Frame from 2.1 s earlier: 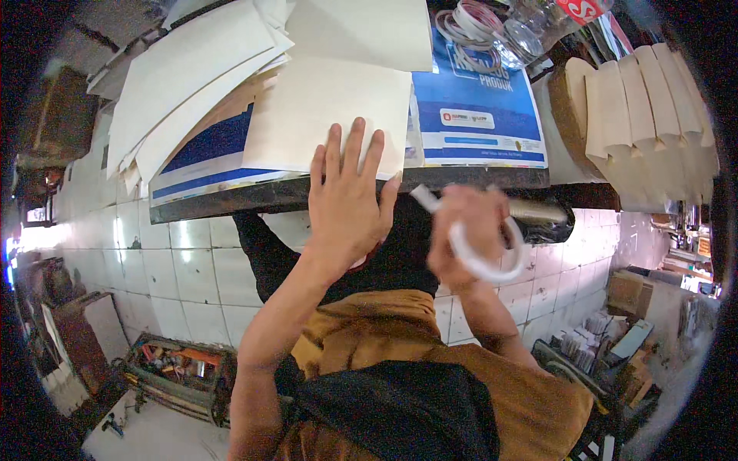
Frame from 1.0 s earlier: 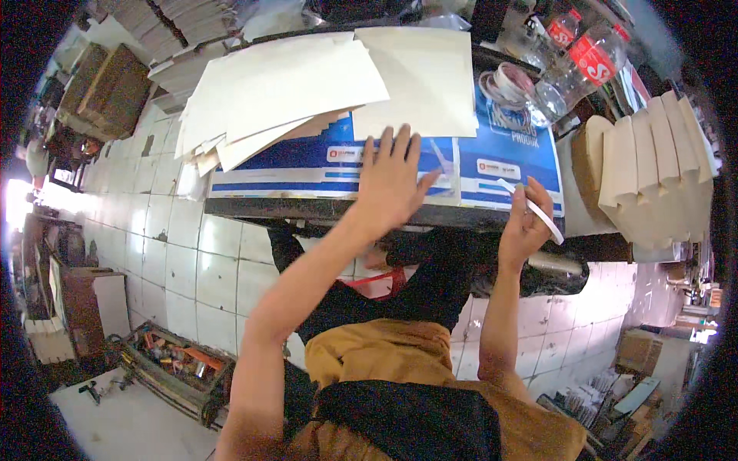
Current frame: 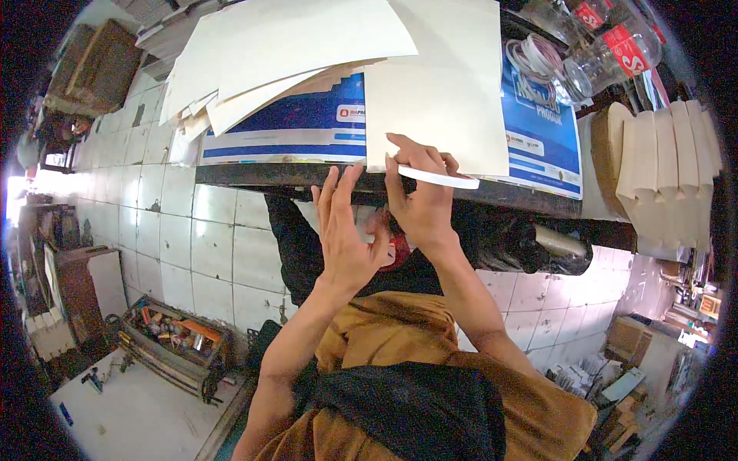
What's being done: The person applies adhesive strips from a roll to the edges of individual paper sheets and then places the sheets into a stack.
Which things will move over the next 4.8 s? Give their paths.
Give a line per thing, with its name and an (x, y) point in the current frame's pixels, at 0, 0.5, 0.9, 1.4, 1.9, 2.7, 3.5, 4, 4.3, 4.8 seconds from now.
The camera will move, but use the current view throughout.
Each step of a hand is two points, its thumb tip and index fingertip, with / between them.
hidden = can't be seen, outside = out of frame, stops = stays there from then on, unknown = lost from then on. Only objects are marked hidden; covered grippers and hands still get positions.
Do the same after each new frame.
white adhesive tape roll: (438, 177) (486, 167) (548, 183) (539, 186) (506, 194) (509, 237) (560, 189) (564, 189) (530, 184) (434, 161)
cream paper sheet: (436, 113) (435, 114) (438, 119) (437, 119) (411, 122) (404, 125) (299, 37) (301, 45) stops
cream paper sheet: (450, 25) (450, 25) (450, 25) (450, 25) (450, 25) (450, 25) (450, 25) (429, 76) (436, 109) (428, 109)
left hand: (376, 218)/(350, 170) (385, 207)/(368, 166) (388, 205)/(377, 164) (384, 206)/(374, 167) (414, 175)/(406, 126) (455, 193)/(442, 144) (314, 72)/(326, 39) (455, 144)/(425, 93) (425, 191)/(398, 137) (375, 213)/(334, 164)
right hand: (389, 164)/(389, 135) (442, 153)/(461, 127) (514, 167)/(522, 160) (504, 167)/(515, 151) (469, 177)/(475, 161) (467, 216)/(473, 205) (536, 154)/(547, 148) (540, 158)/(551, 151) (486, 158)/(498, 147) (384, 160)/(385, 139)

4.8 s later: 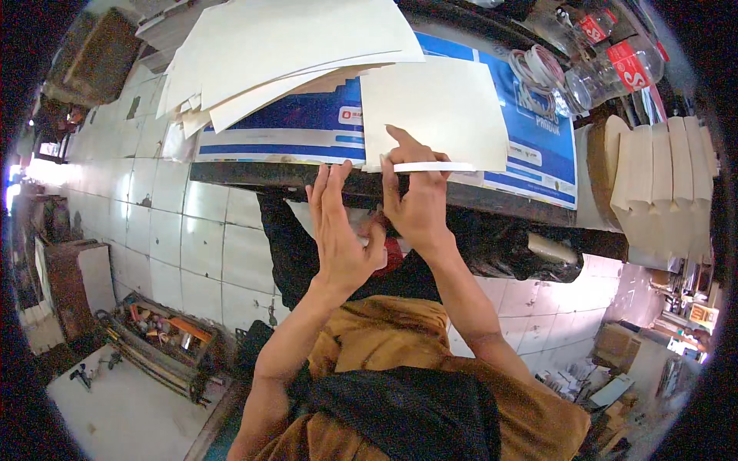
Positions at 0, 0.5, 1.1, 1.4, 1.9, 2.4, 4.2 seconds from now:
white adhesive tape roll: (435, 167) (437, 166) (520, 159) (547, 169) (539, 168) (512, 175) (566, 191)
cream paper sheet: (432, 115) (433, 115) (430, 114) (435, 115) (440, 116) (419, 115) (282, 37)
left hand: (373, 218)/(335, 167) (375, 215)/(348, 165) (387, 208)/(373, 165) (387, 208)/(378, 165) (381, 211)/(376, 166) (384, 175)/(370, 132) unknown
right hand: (384, 164)/(387, 143) (390, 163)/(392, 147) (483, 141)/(491, 125) (516, 159)/(525, 146) (503, 164)/(508, 151) (471, 173)/(477, 162) (543, 158)/(548, 154)

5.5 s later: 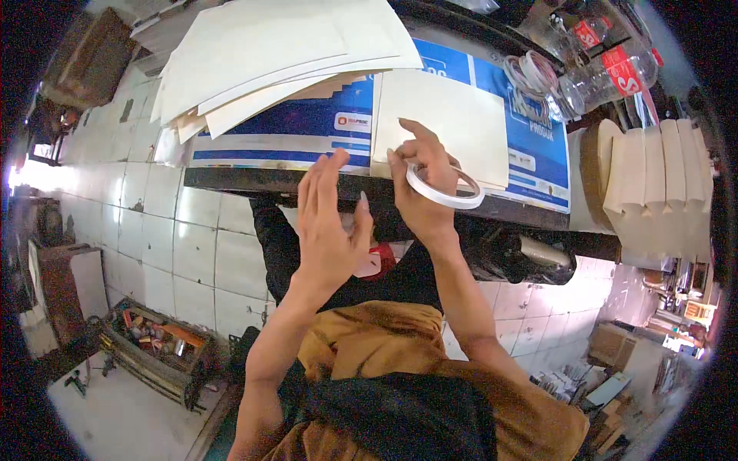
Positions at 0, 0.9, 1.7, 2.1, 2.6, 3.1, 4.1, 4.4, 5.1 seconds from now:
white adhesive tape roll: (445, 186) (534, 178) (530, 197) (527, 196) (500, 199) (529, 227) (549, 213) (549, 212) (562, 221)
cream paper sheet: (439, 124) (439, 122) (439, 125) (438, 124) (422, 118) (422, 119) (420, 130) (373, 0) (271, 41)
cream paper sheet: (488, 145) (488, 145) (488, 145) (488, 145) (488, 145) (488, 145) (488, 145) (488, 145) (423, 139)
left hand: (359, 198)/(342, 154) (386, 202)/(387, 157) (385, 202)/(385, 157) (384, 202)/(383, 157) (446, 178)/(446, 142) (460, 186)/(448, 145) (461, 191)/(452, 172) outside (442, 204)/(436, 153)
right hand: (393, 158)/(401, 124) (498, 158)/(506, 147) (500, 176)/(505, 180) (496, 177)/(500, 181) (464, 183)/(472, 183) (496, 200)/(504, 197) (538, 172)/(543, 170) (536, 173)/(539, 171) (553, 193)/(558, 188)

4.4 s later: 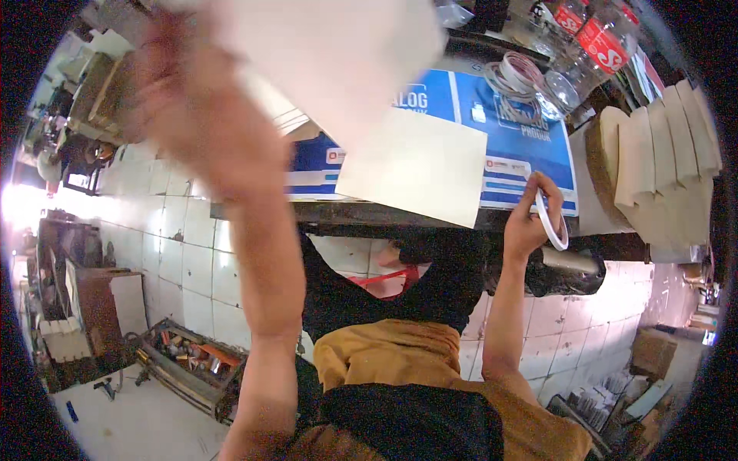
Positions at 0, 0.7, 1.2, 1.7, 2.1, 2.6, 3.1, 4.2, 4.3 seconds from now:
white adhesive tape roll: (550, 218) (565, 225) (463, 206) (444, 204) (466, 199) (496, 192) (537, 200) (526, 218) (526, 220)
cream paper sheet: (329, 52) (268, 94) stops
cream paper sheet: (415, 165) (409, 164) (415, 153) (419, 152) (420, 151) (426, 149) (432, 151) (399, 148) (400, 149)
left hand: (231, 17)/(227, 12) (432, 221)/(423, 174) (367, 210)/(352, 165) (361, 216)/(355, 166) (364, 217)/(360, 172) (376, 227)/(375, 196) (368, 225)/(369, 196) (445, 202)/(443, 165) (447, 204)/(443, 165)
right hand: (531, 179)/(535, 177) (551, 197)/(557, 192) (416, 187)/(423, 173) (402, 192)/(403, 169) unknown

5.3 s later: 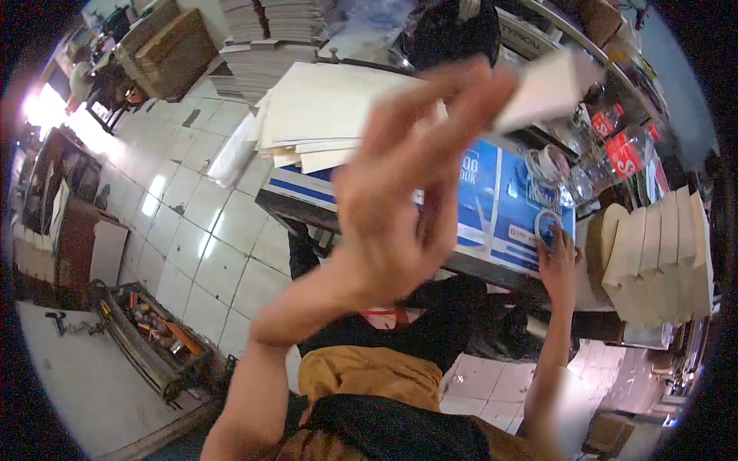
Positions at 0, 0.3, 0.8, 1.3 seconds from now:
cream paper sheet: (536, 95) (354, 104) (344, 101) (349, 95)
stack of cream paper sheets: (329, 115) (329, 115) (347, 114) (344, 109)
left hand: (449, 133)/(491, 78) (368, 135)/(384, 115) (329, 147)/(311, 143) (316, 100)/(306, 111)
right hand: (540, 246)/(552, 227) (545, 249)/(558, 228) (490, 266)/(503, 245) (506, 310)/(514, 297)

